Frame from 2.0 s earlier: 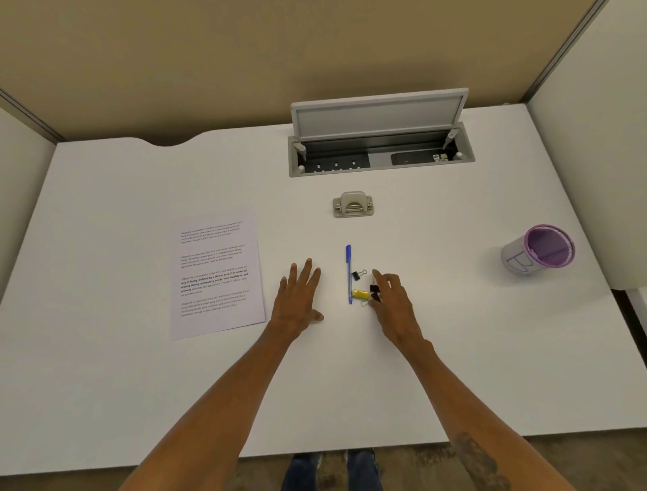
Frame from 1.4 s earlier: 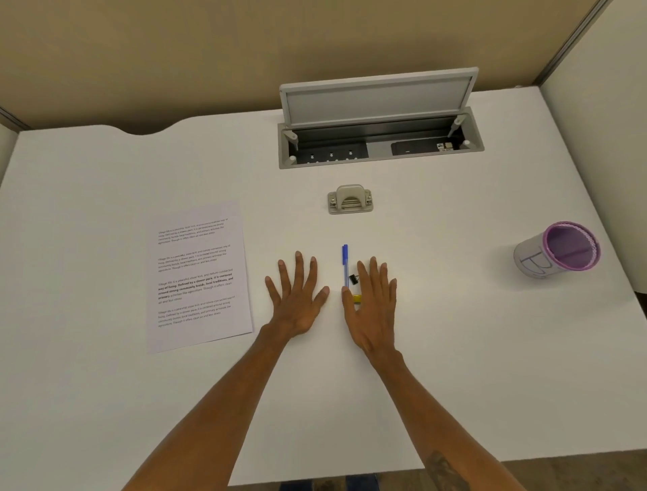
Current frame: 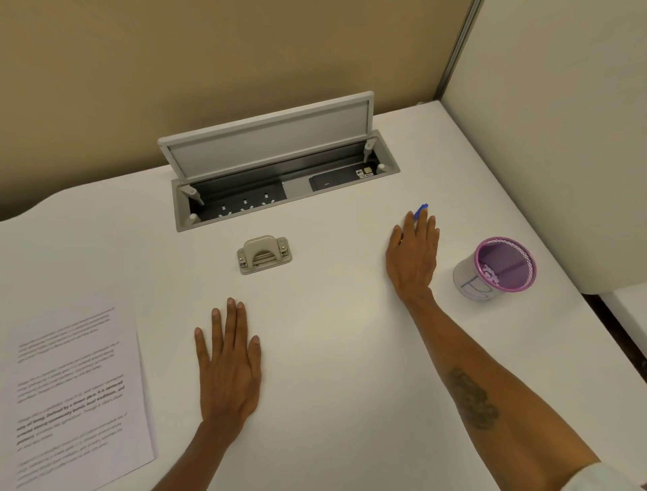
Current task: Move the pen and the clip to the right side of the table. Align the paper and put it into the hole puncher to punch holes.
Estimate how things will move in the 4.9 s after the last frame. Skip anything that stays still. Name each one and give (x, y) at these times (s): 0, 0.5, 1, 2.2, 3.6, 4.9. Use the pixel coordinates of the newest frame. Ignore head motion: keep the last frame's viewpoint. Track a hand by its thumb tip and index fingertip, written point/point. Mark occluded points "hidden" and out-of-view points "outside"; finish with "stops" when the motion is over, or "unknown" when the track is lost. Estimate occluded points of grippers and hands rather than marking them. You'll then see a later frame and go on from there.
blue pen: (417, 215) (441, 197) (442, 196) (435, 206) stops
stack of printed paper: (71, 395) (71, 395) (71, 395) (71, 395) (93, 383) (120, 369)
left hand: (249, 341)/(234, 308) (249, 339)/(234, 307) (250, 340)/(235, 308) (250, 339)/(235, 308) (18, 439)/outside outside
right hand: (402, 229)/(416, 215) (425, 208)/(441, 198) (426, 208)/(441, 197) (356, 270)/(364, 249) (148, 378)/(153, 361) (155, 388)/(158, 357)

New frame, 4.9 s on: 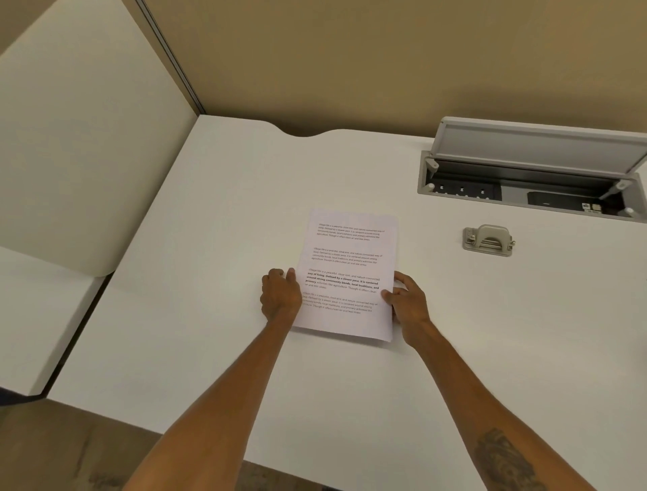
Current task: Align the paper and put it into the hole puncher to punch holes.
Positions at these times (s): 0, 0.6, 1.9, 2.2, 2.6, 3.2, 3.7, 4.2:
stack of printed paper: (347, 272) (352, 276) (396, 294) (435, 315) (442, 318) stops
left hand: (288, 271)/(282, 274) (312, 276)/(302, 270) (347, 288)/(353, 290) (349, 275)/(357, 286) (388, 288)/(380, 281) (383, 289)/(379, 282) (384, 293)/(378, 272) (389, 290)/(376, 267)
right hand: (384, 297)/(388, 278) (391, 296)/(405, 272) (445, 326)/(447, 313) (497, 329)/(492, 319) (505, 320)/(519, 315) (521, 331)/(523, 316) (517, 326)/(528, 310) (518, 326)/(544, 307)

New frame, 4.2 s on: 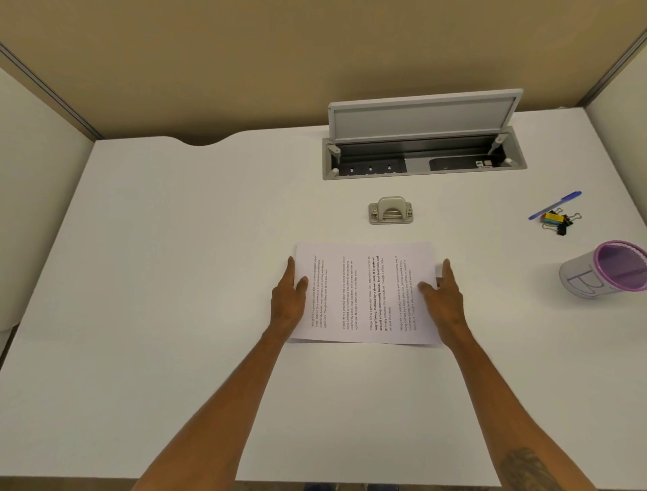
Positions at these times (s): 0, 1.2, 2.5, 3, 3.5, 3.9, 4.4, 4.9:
stack of printed paper: (365, 292) (335, 297) (340, 299) (362, 317) (383, 285) (369, 298) (378, 298) (388, 283)
left hand: (302, 277)/(288, 258) (305, 302)/(298, 289) (299, 293)/(284, 267) (320, 305)/(323, 300) (337, 299)/(333, 292) (324, 304)/(322, 301) (331, 291)/(330, 287) (321, 269)/(316, 258)
right hand: (423, 284)/(444, 261) (409, 299)/(402, 302) (385, 291)/(386, 273) (407, 327)/(404, 317) (409, 324)/(414, 313) (429, 313)/(429, 305) (436, 286)/(440, 262) (455, 267)/(457, 252)

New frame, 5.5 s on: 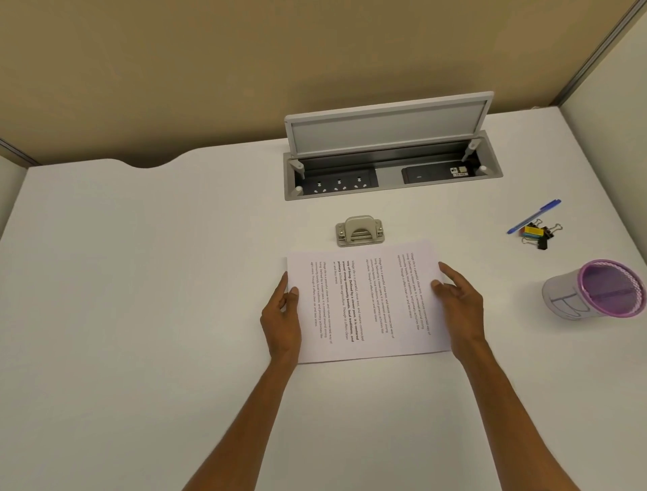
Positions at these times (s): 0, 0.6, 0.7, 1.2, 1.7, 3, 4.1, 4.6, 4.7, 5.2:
stack of printed paper: (368, 301) (368, 293) (368, 295) (367, 296) (366, 293) (365, 289) (366, 282) stops
left hand: (293, 291)/(283, 276) (293, 286)/(284, 273) (293, 286)/(284, 273) (293, 286)/(284, 271) (293, 285)/(284, 270) (292, 279)/(285, 266) stops
right hand: (436, 282)/(439, 265) (434, 276)/(437, 259) (435, 277)/(437, 260) (437, 276)/(438, 260) (434, 276)/(436, 259) (432, 269)/(433, 253) (434, 264)/(435, 248) (434, 262)/(438, 249) (427, 261)/(434, 246) (353, 240)/(359, 211)

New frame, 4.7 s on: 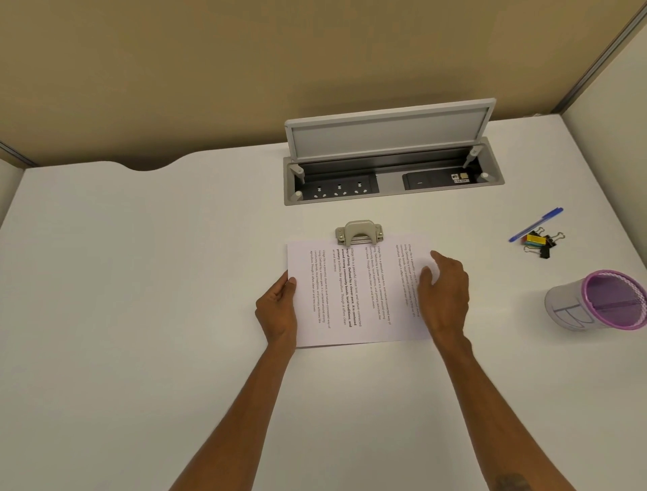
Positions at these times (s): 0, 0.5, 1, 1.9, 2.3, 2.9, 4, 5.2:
left hand: (292, 281)/(285, 274) (291, 281)/(284, 274) (290, 280)/(284, 274) (290, 281)/(285, 276) (291, 281)/(286, 276) (292, 285)/(287, 279) (294, 283)/(286, 275) (302, 289)/(284, 277)
right hand: (428, 269)/(435, 254) (354, 247)/(359, 217) (341, 254)/(354, 221) (326, 261)/(353, 222) (329, 260)/(354, 220) (438, 282)/(445, 270) (439, 284)/(439, 272) (355, 244)/(354, 220)

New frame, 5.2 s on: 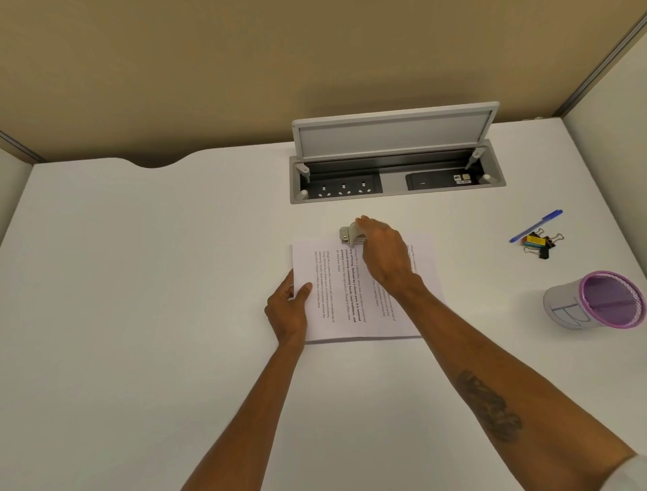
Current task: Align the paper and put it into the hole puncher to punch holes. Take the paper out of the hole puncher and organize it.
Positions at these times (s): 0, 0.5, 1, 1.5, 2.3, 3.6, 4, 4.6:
stack of printed paper: (369, 288) (368, 288) (366, 303) (366, 312) (381, 335) (360, 346) (352, 334) (349, 297)
left hand: (308, 286)/(290, 273) (308, 289)/(291, 276) (302, 300)/(287, 285) (300, 312)/(284, 296) (287, 322)/(298, 327) (312, 322)/(316, 321) (302, 318)/(306, 312) (293, 308)/(284, 293)
right hand: (360, 242)/(359, 219) (366, 232)/(362, 220) (388, 239)/(390, 216) (445, 301)/(439, 309) (401, 352)/(411, 334) (399, 337)/(409, 318) (393, 330)/(394, 313) (403, 314)/(405, 294)

